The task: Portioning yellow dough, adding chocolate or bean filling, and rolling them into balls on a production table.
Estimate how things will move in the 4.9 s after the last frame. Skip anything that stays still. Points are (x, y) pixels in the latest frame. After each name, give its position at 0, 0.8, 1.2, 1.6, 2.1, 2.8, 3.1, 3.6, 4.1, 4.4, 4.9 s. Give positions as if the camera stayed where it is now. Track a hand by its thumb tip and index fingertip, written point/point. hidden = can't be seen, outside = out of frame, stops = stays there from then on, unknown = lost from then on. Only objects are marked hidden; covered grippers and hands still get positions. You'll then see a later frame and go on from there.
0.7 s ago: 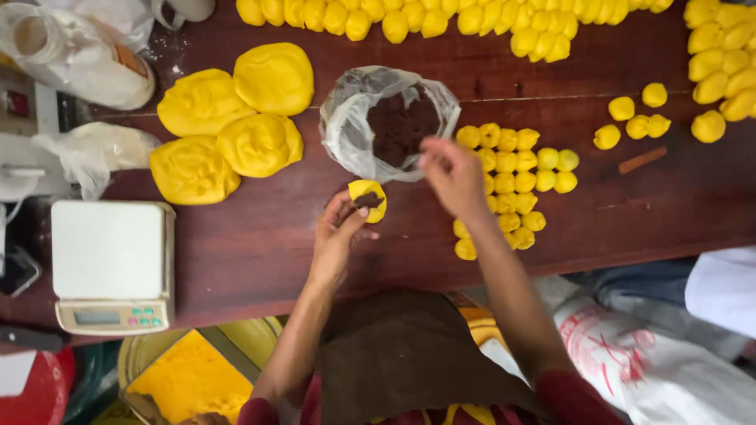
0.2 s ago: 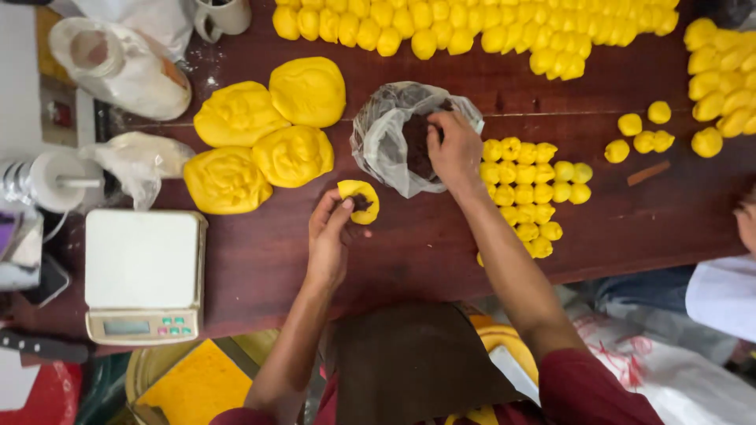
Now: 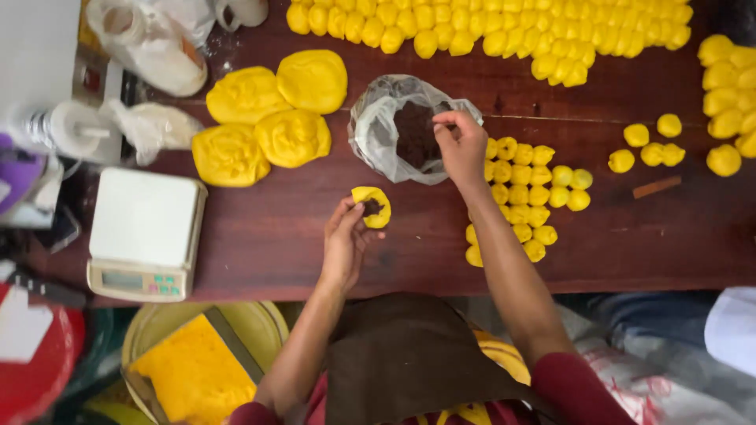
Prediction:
yellow dough piece with dark filling: (371, 207) (390, 202) (400, 202) (474, 204) (428, 223) (417, 247) (408, 259) (404, 239) (397, 231) (434, 223) (438, 228)
left hand: (358, 204)/(366, 196) (382, 201)/(389, 188) (394, 204)/(398, 187) (484, 231)/(487, 180) (418, 229)/(423, 210) (423, 283)/(450, 217) (429, 264)/(437, 235) (417, 244)/(421, 220) (424, 237)/(437, 216) (454, 224)/(468, 205) (450, 218)/(461, 181)
right hand: (436, 127)/(435, 122) (399, 198)/(394, 195) (401, 206)/(397, 192) (456, 201)/(451, 191) (430, 228)/(431, 209) (422, 241)/(415, 232) (411, 268)/(402, 244) (411, 244)/(411, 232) (421, 239)/(421, 225) (445, 241)/(446, 221) (442, 240)/(441, 214)

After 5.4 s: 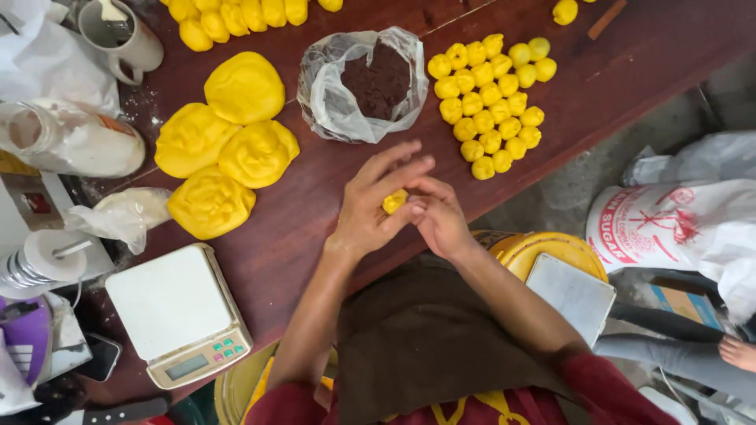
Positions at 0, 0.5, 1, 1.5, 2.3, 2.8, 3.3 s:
yellow dough piece with dark filling: (395, 202) (377, 206) (445, 189) (432, 219) (474, 194) (482, 208) (482, 208)
left hand: (428, 213)/(420, 156) (361, 192)/(376, 152) (429, 180)/(416, 156) (405, 209)/(398, 188) (464, 198)/(460, 187) (416, 162)/(415, 153) (393, 172)/(395, 162)
right hand: (419, 201)/(405, 184) (385, 221)/(373, 184) (445, 202)/(443, 176) (433, 224)/(431, 212) (469, 207)/(475, 193) (458, 171)/(461, 159) outside

